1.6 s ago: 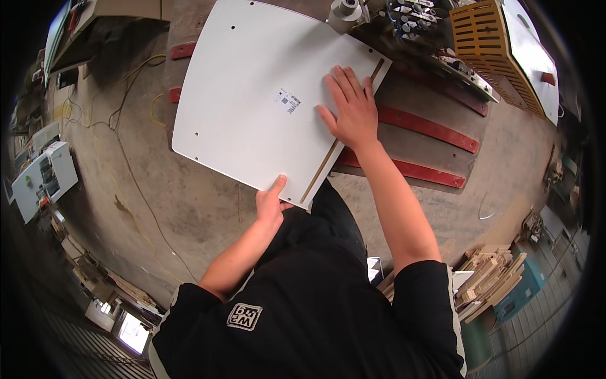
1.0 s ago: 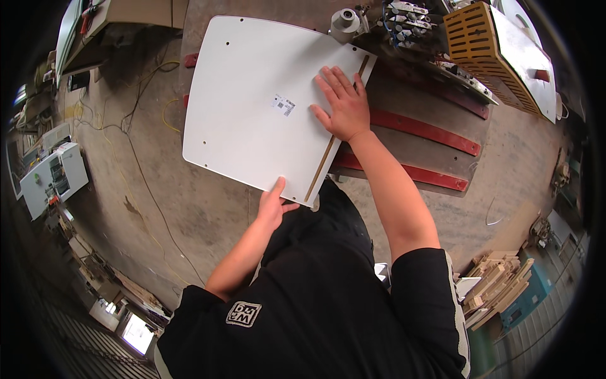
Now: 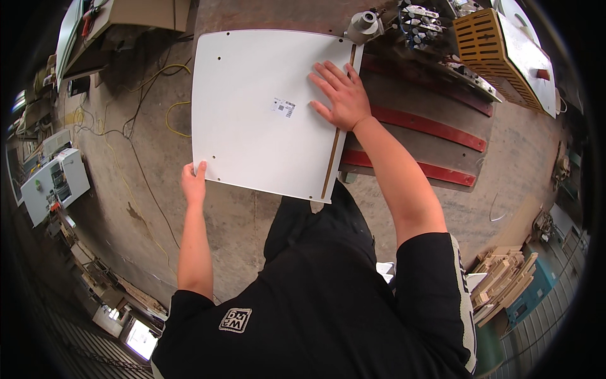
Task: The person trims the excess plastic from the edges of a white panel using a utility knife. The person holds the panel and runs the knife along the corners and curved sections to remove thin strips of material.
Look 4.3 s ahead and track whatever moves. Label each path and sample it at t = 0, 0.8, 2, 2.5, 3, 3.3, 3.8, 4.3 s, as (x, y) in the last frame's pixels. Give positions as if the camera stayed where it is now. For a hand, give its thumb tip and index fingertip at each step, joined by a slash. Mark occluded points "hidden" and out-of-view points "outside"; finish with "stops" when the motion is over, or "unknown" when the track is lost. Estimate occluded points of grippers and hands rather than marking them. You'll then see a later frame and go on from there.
white panel with rounded corners: (271, 111) (257, 120) (287, 206) (298, 226) (228, 161) (245, 139) (247, 117) (247, 114)
left hand: (203, 162)/(198, 166) (235, 188)/(235, 188) (182, 304)/(169, 309) (197, 249)/(218, 228) (175, 224)/(183, 198) (185, 175)/(195, 152) (190, 129)/(191, 120) (243, 205)/(243, 202)
right hand: (314, 101)/(312, 75) (290, 83)/(286, 61) (283, 83)/(250, 83) (294, 120)/(252, 111) (385, 193)/(352, 171) (343, 175)/(342, 169) (325, 185)/(322, 175) (319, 270)/(315, 266)

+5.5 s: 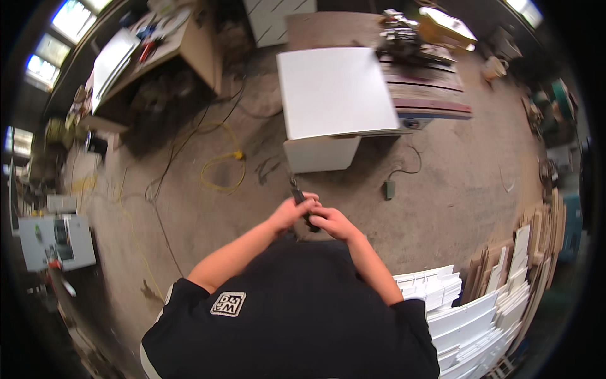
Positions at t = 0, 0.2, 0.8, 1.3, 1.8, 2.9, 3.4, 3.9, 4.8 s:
black utility knife: (303, 204) (220, 177) (213, 126) (266, 61) (271, 63) (267, 50) (265, 52) (265, 56) (268, 68)
left hand: (312, 200)/(317, 198) (239, 180)/(244, 179) (227, 140)/(230, 146) (274, 70)/(278, 77) (276, 68)/(278, 75) (261, 63)/(260, 70) (262, 62)/(262, 71) (262, 67)/(258, 73) (276, 73)/(273, 76)
right hand: (311, 218)/(307, 214) (267, 207)/(269, 200) (289, 96)/(292, 93) (319, 68)/(333, 61) (316, 68)/(329, 60) (314, 68)/(327, 61) unknown

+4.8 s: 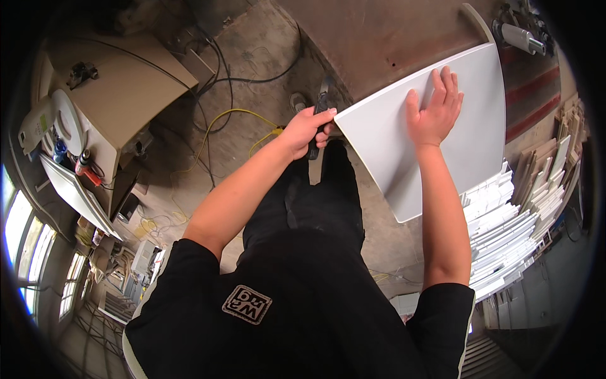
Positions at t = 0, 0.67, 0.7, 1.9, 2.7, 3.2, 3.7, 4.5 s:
white panel with rounded corners: (431, 126) (429, 136) (429, 137) hidden hidden (422, 137) (422, 138) (424, 158)
black utility knife: (318, 119) (307, 158) (307, 160) (315, 114) (318, 118) (340, 153) (359, 182) (374, 206)
left hand: (333, 112)/(331, 121) (304, 176)/(309, 157) (303, 177)/(309, 158) (315, 120)/(294, 121) (318, 130)/(298, 128) (343, 163)/(327, 157) (364, 191)/(348, 184) (380, 215)/(368, 214)
right hand: (412, 89)/(433, 70) (415, 74)/(435, 57) (415, 74)/(435, 56) unknown

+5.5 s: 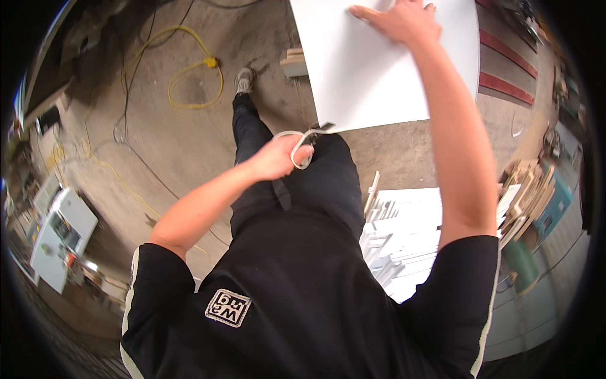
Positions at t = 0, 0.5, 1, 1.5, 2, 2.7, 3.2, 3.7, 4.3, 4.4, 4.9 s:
white panel with rounded corners: (390, 47) (392, 58) (397, 56) (396, 54) (398, 54) (401, 61) (403, 71) (402, 67) (381, 27) (382, 24) (381, 16)
black utility knife: (305, 140) (309, 146) (313, 149) (321, 146) (359, 140) (426, 126) (463, 134) (413, 153) (283, 127) (270, 94) outside
left hand: (314, 149)/(302, 156) (318, 149)/(307, 161) (322, 154)/(312, 161) (332, 154)/(319, 161) (368, 149)/(360, 151) (432, 133)/(425, 139) (471, 129)/(465, 136) (416, 150)/(418, 155) (273, 111)/(279, 106) (267, 81)/(273, 77) outside
right hand: (363, 23)/outside (419, 62)/(419, 3) (421, 65)/(421, 4) (418, 66)/(419, 4) (417, 67)/(419, 5) (407, 68)/(415, 1) (404, 67)/(411, 0) (404, 59)/outside outside outside outside

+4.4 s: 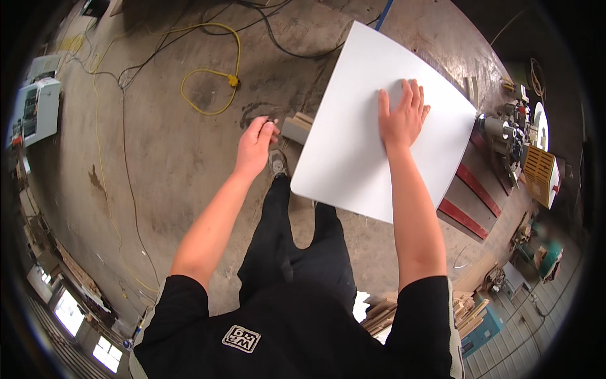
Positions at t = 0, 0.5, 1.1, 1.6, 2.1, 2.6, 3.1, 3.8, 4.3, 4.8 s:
white panel with rounded corners: (381, 128) (384, 121) (386, 120) (385, 119) (385, 119) (385, 117) (384, 118) (383, 117) stops
black utility knife: (265, 135) (316, 53) (314, 44) (309, 49) (308, 51) (322, 24) (323, 25) (312, 46) (309, 78) (325, 29)
left hand: (269, 124)/(275, 123) (338, 55)/(331, 57) (339, 54)/(330, 50) (336, 58)/(324, 54) (333, 54)/(321, 55) (342, 23)/(343, 21) (346, 29)/(358, 26) (327, 52)/(339, 46) (324, 83)/(336, 83) (351, 36)/(353, 30)
right hand: (381, 93)/(403, 81) (383, 103)/(402, 88) (382, 106)/(401, 90) unknown

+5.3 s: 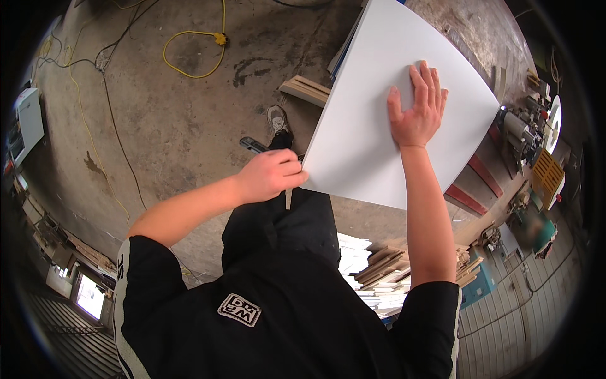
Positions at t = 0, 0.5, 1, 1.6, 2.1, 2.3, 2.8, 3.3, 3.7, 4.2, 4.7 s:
white panel with rounded corners: (398, 109) (393, 111) (393, 113) (394, 113) (398, 118) (398, 111) (398, 117) (394, 118) (393, 116) (393, 121) (390, 126)
black utility knife: (272, 155) (313, 62) (279, 131) (273, 190) (279, 164) (304, 209) (282, 209) (285, 141) (300, 104) (270, 166) (285, 100)
left hand: (294, 175)/(306, 173) (335, 75)/(347, 73) (302, 139)/(310, 137) (296, 207)/(300, 202) (300, 168)/(312, 165) (316, 204)/(322, 200) (291, 196)/(292, 197) (309, 142)/(306, 142) (326, 115)/(315, 117) (281, 166)/(273, 162) (321, 100)/(312, 98)
right hand: (393, 88)/(409, 68) (396, 86)/(411, 65) (398, 86)/(412, 65) (400, 82)/(413, 61) (404, 75)/(416, 53) (399, 67)/(414, 45) (409, 109)/(420, 84) (414, 118)/(422, 93) (416, 119)/(423, 94) stops

